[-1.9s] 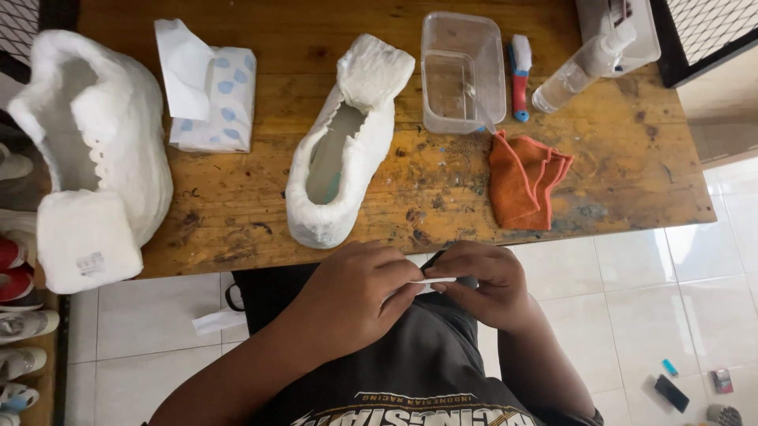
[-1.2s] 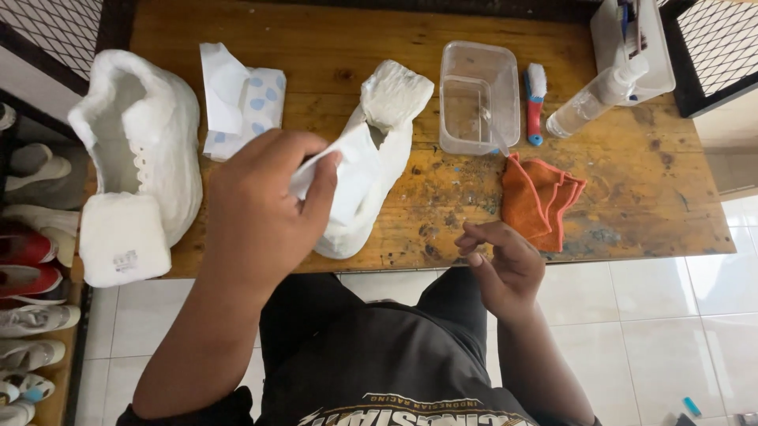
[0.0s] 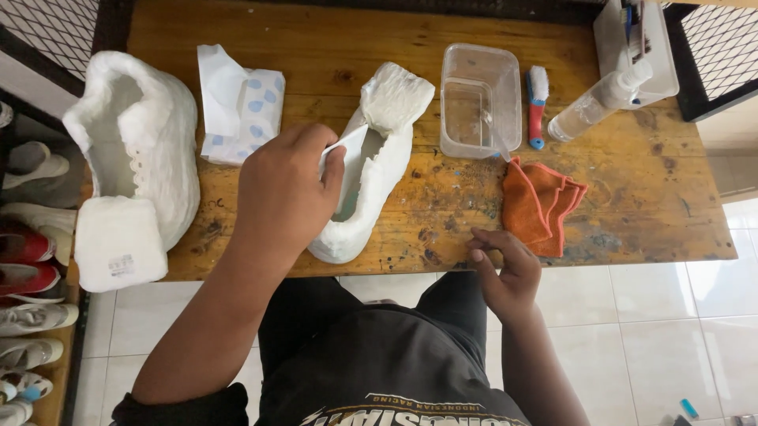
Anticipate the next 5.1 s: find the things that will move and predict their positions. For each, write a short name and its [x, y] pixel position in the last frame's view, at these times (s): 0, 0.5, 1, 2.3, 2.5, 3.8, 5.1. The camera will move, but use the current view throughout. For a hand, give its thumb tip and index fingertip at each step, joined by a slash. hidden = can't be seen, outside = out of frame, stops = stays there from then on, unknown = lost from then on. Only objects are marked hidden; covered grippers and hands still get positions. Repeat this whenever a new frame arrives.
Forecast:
white tissue-wrapped sneaker: [367, 164] [367, 164] [367, 164] [354, 147] [352, 147] [336, 157] [333, 156]
folded white tissue: [348, 157] [355, 147] [346, 142] [329, 154] [332, 157] [326, 163] [327, 163]
left hand: [340, 150]/[332, 147] [347, 152]/[338, 151] [343, 150]/[332, 150] [308, 145]/[316, 153] [312, 151]/[318, 154] [299, 143]/[339, 117] [305, 233]/[317, 177]
right hand: [476, 248]/[476, 233] [353, 288]/[362, 224] [325, 269]/[358, 205] [315, 261]/[346, 199] stops

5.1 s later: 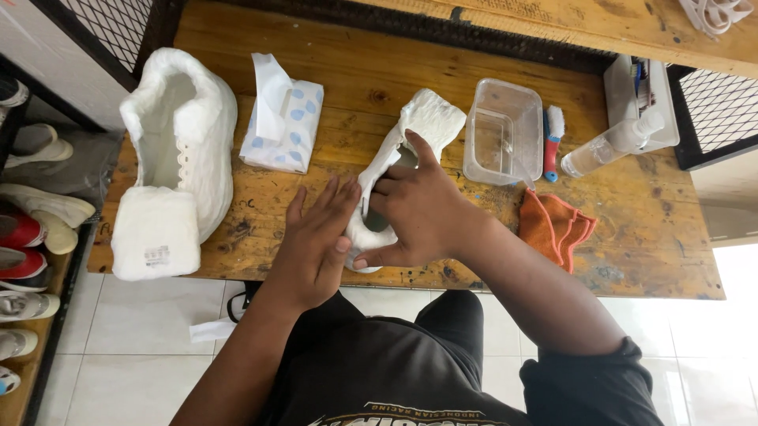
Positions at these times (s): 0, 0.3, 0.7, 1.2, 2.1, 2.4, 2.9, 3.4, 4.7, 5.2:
white tissue-wrapped sneaker: [381, 169] [383, 169] [384, 169] [382, 170] [388, 169] [385, 169] [387, 167] [395, 168] stops
left hand: [349, 239]/[360, 187] [346, 241]/[363, 200] [345, 237]/[363, 202] [338, 230]/[361, 205] [358, 219]/[366, 195] [352, 217]/[365, 195] [353, 185]/[371, 149] [371, 176]/[398, 151] [423, 148]/[379, 110] [420, 142]/[376, 118]
right hand: [354, 265]/[381, 212] [355, 265]/[381, 212] [363, 266]/[382, 211] [363, 268]/[372, 216] [371, 274]/[379, 218] [363, 277]/[373, 224] [365, 279]/[375, 222] [362, 274]/[377, 225] [510, 215]/[507, 206] [525, 173]/[535, 171]

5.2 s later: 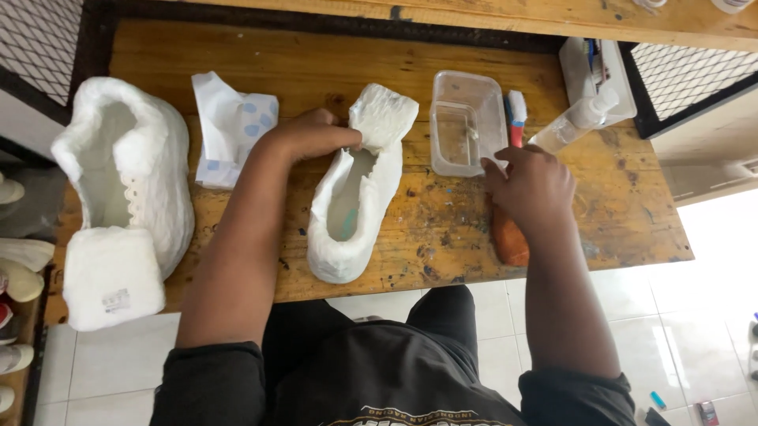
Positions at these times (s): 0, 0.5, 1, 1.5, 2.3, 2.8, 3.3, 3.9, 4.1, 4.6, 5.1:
white tissue-wrapped sneaker: [358, 182] [352, 174] [346, 169] [320, 187] [315, 194] [313, 201] [314, 203] [307, 200] [305, 199] stops
folded white tissue: [334, 182] [324, 185] [323, 206] [304, 231] [313, 246] [311, 256] [311, 256] [309, 259] [310, 260] [303, 260] [294, 260]
clear toothbrush: [486, 155] [487, 152] [489, 146] [505, 147] [400, 290] [397, 293] [395, 288] [378, 279] [391, 277] [363, 273] [363, 279]
left hand: [377, 149]/[332, 126] [350, 142]/[348, 123] [322, 141]/[307, 110] [284, 177]/[252, 133] [285, 201]/[224, 151] [284, 213]/[242, 175] [281, 211]/[246, 177] [273, 222]/[250, 198] [265, 228]/[245, 206] [258, 229]/[238, 207] [257, 236]/[236, 214]
right hand: [490, 165]/[500, 161] [507, 162]/[506, 150] [504, 158]/[501, 149] [540, 173]/[533, 170] [427, 321]/[427, 315] [424, 335]/[428, 324] [423, 324]/[423, 312] [410, 316]/[407, 305] [414, 311]/[411, 301] [388, 312]/[381, 296] [385, 315]/[375, 300]

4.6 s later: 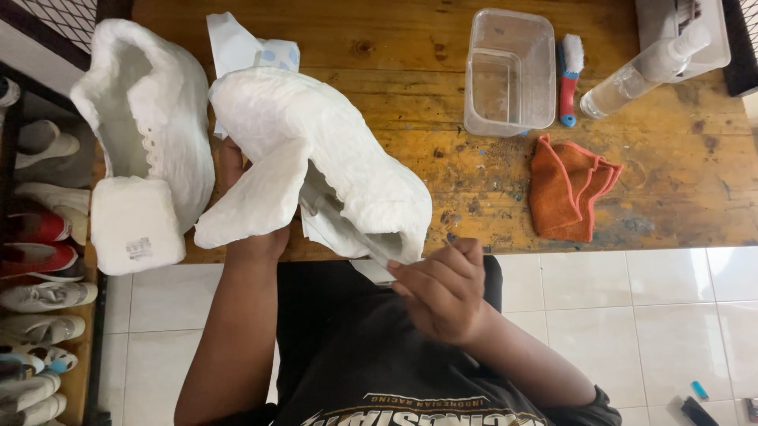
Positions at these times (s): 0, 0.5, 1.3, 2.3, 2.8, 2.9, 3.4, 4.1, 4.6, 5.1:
clear toothbrush: [365, 240] [363, 247] [376, 257] [393, 265] [396, 272] [388, 273] [533, 294] [522, 114] [530, 238] [411, 280]
left hand: [276, 190]/[255, 166] [275, 196]/[254, 173] [277, 202]/[257, 180] [285, 194]/[267, 173] [290, 192]/[273, 171] [291, 191]/[275, 169] [298, 179]/[283, 157] [285, 174]/[271, 150] [282, 193]/[269, 175] [288, 187]/[275, 168]
right hand: [395, 282]/[388, 265] [392, 286]/[382, 269] [397, 293]/[397, 281] [414, 303]/[419, 298] [413, 309]/[426, 307] [409, 309]/[411, 296] [648, 349]/[624, 353] [537, 112]/[538, 115] [604, 272]/[605, 291] [425, 318]/[433, 305]

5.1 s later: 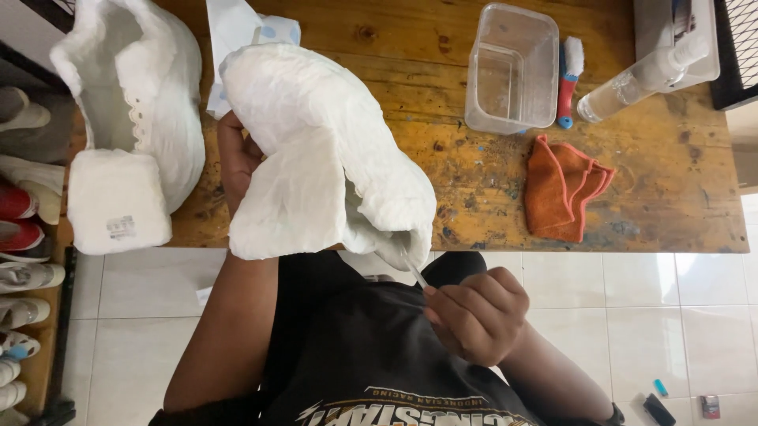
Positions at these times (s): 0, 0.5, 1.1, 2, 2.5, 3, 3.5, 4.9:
white tissue-wrapped sneaker: [334, 151] [333, 154] [330, 156] [326, 154] [335, 144] [336, 144] [335, 145] [376, 114]
clear toothbrush: [413, 269] [420, 269] [393, 256] [382, 260] [375, 275] [387, 249] [391, 243] [416, 179]
left hand: [282, 171]/[268, 150] [284, 171]/[272, 150] [277, 173]/[265, 152] [297, 139]/[279, 108] [282, 134]/[263, 103] [283, 134]/[264, 101] [283, 134]/[265, 102] [356, 77]/[330, 64]
right hand: [426, 307]/[434, 295] [440, 301]/[438, 286] [407, 294]/[408, 278] [413, 312]/[417, 291] [390, 322]/[399, 316] [413, 285]/[416, 275] [420, 273]/[409, 255] [424, 190]/[431, 194]

